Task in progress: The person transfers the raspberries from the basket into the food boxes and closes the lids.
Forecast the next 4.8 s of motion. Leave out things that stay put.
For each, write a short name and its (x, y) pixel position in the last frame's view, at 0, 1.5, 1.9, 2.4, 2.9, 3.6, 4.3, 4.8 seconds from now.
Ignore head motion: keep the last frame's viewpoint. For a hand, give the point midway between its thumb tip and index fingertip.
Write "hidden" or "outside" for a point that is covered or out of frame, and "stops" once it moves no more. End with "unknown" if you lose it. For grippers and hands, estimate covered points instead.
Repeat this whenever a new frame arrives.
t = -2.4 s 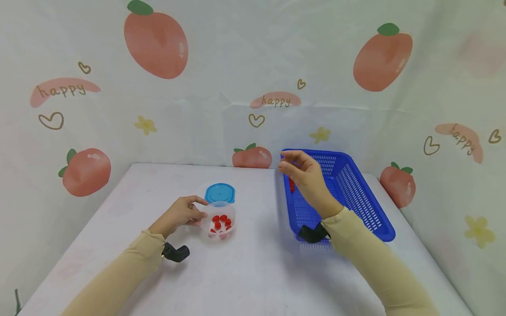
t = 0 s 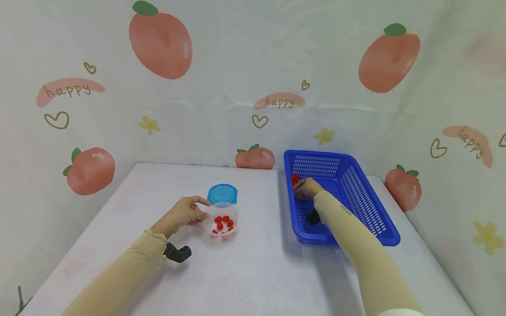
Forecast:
red raspberry: (296, 189) (297, 168) (284, 177) (256, 200) (239, 214) (232, 219) (230, 224) (230, 224)
right hand: (293, 194) (296, 169) (282, 178) (253, 202) (235, 218) stops

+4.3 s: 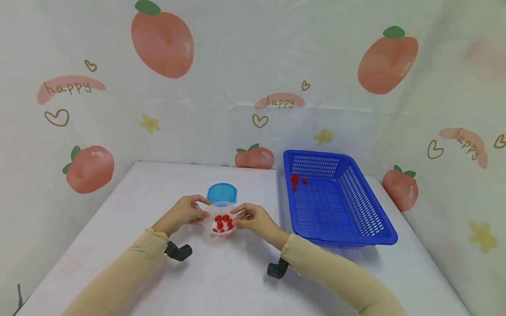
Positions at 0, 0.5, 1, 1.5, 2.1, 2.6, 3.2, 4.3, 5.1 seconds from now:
red raspberry: (294, 188) (294, 188) (294, 188) (294, 188) (294, 188) (294, 188) (294, 188) (296, 187) (302, 162)
right hand: (230, 220) (232, 219) (239, 212) (275, 168) (303, 151) (302, 168) (293, 182) (295, 190) (299, 165)

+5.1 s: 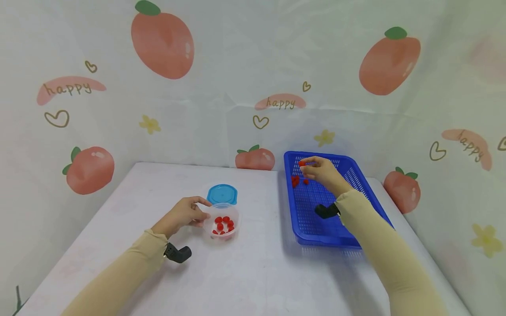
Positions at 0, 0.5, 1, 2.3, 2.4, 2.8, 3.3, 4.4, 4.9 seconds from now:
red raspberry: (302, 163) (293, 162) (273, 172) (234, 212) (233, 214) (233, 216) (234, 217) (233, 224) (233, 224)
right hand: (299, 166) (289, 164) (269, 176) (230, 216) (229, 217) (230, 220) (230, 221) (233, 217) (257, 182)

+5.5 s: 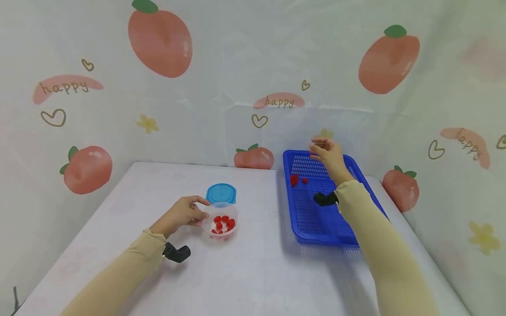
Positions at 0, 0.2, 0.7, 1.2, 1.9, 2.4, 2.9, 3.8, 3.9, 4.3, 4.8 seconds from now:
red raspberry: (304, 181) (304, 181) (304, 181) (304, 181) (303, 181) (302, 180) (302, 168) (275, 170) (270, 172) (254, 187) (235, 203)
right hand: (309, 143) (312, 151) (308, 168) (307, 176) (301, 184) (298, 183) (299, 169) (273, 171) (268, 175) (252, 190) (234, 206)

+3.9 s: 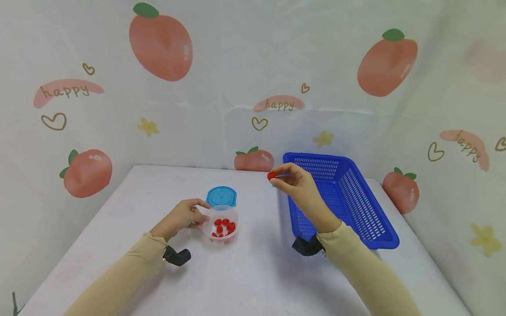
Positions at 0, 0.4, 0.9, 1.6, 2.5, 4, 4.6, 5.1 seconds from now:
red raspberry: (271, 176) (255, 191) (236, 207) (231, 213) (230, 215) hidden hidden hidden
right hand: (269, 177) (253, 193) (234, 209) (227, 214) (226, 217) (260, 183) (299, 150) (300, 166)

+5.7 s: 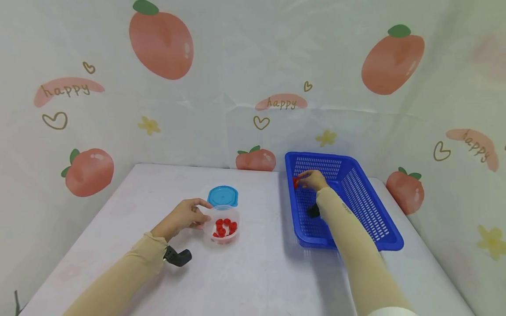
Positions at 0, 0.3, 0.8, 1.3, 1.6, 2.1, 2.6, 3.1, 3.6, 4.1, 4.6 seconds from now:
red raspberry: (296, 186) (297, 185) (297, 186) (301, 180) (306, 168) (304, 161) (288, 169) (258, 192) (237, 210) (230, 213) (228, 217)
right hand: (297, 181) (295, 187) (294, 189) (300, 180) (304, 168) (303, 160) (286, 169) (257, 193) (235, 211) (228, 214) (226, 217)

